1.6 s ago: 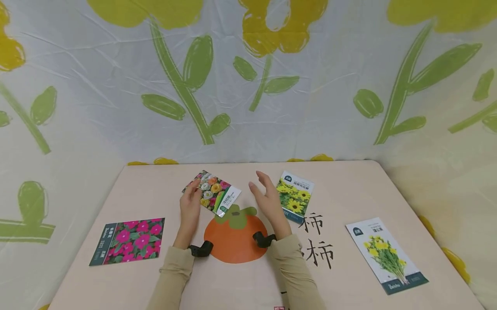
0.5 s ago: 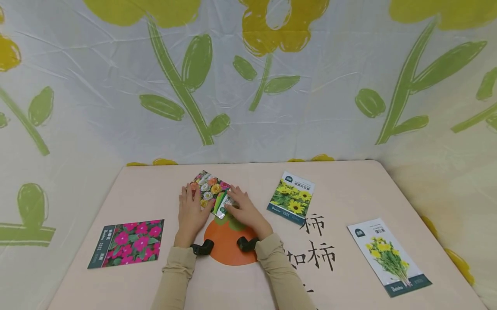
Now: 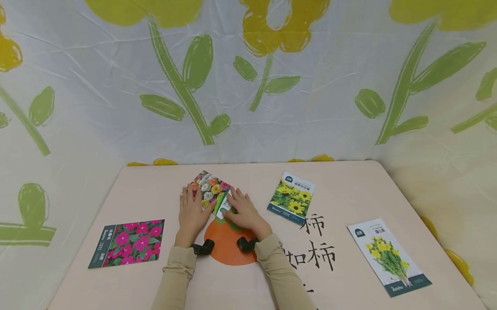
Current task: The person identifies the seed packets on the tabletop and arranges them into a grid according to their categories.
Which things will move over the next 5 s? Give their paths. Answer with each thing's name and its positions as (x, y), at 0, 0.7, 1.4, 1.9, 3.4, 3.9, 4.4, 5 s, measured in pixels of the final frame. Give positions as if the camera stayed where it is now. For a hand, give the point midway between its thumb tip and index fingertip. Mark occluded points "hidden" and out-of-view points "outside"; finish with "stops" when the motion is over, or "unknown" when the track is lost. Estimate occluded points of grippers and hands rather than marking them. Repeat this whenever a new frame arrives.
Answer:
mixed-color flower seed packet: (211, 194) (212, 194) (216, 194) (219, 193) (222, 193) stops
left hand: (215, 194) (216, 195) (218, 192) (221, 190) (227, 188) (227, 188) (229, 188) (228, 193)
right hand: (233, 203) (234, 206) (235, 212) (237, 215) (235, 213) (234, 207) stops

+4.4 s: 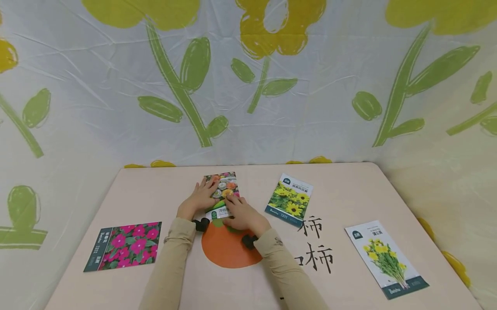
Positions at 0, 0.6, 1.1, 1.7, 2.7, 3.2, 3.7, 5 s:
left hand: (226, 190) (226, 195) (226, 200) (226, 200) (230, 201) stops

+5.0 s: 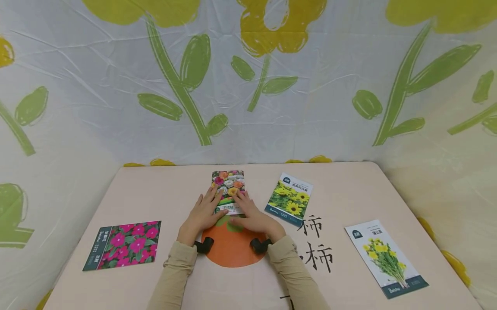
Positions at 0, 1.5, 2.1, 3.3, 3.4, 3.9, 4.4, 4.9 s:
right hand: (240, 207) (300, 181) (297, 191) (293, 195) stops

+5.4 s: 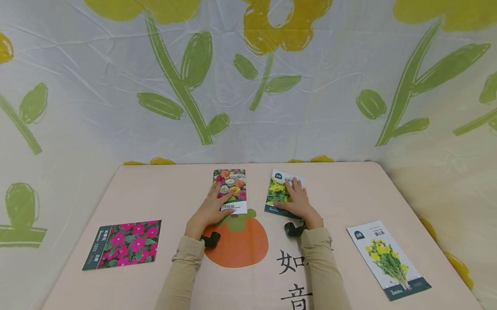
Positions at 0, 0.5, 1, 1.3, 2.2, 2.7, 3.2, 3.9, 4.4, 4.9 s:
sunflower seed packet: (285, 193) (284, 193) (281, 192) (280, 192) (275, 191) (271, 191) stops

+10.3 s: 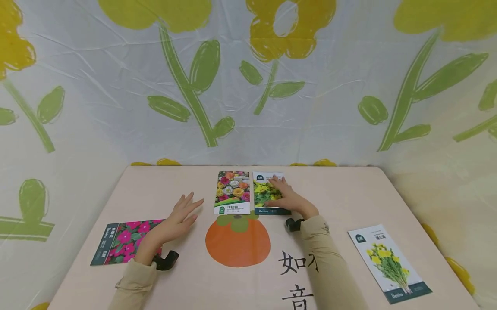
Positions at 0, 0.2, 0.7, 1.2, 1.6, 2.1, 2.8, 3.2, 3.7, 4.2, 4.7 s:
magenta flower seed packet: (129, 242) (129, 242) (129, 242) (129, 242) (129, 242) (129, 242) (134, 243) (136, 243) (140, 244) (144, 245) (147, 247)
left hand: (207, 209) (195, 215) (167, 226) (150, 232) (148, 232) (150, 235) (155, 238) unknown
right hand: (276, 191) (283, 188) (316, 191) (362, 217) (380, 236) (375, 243) stops

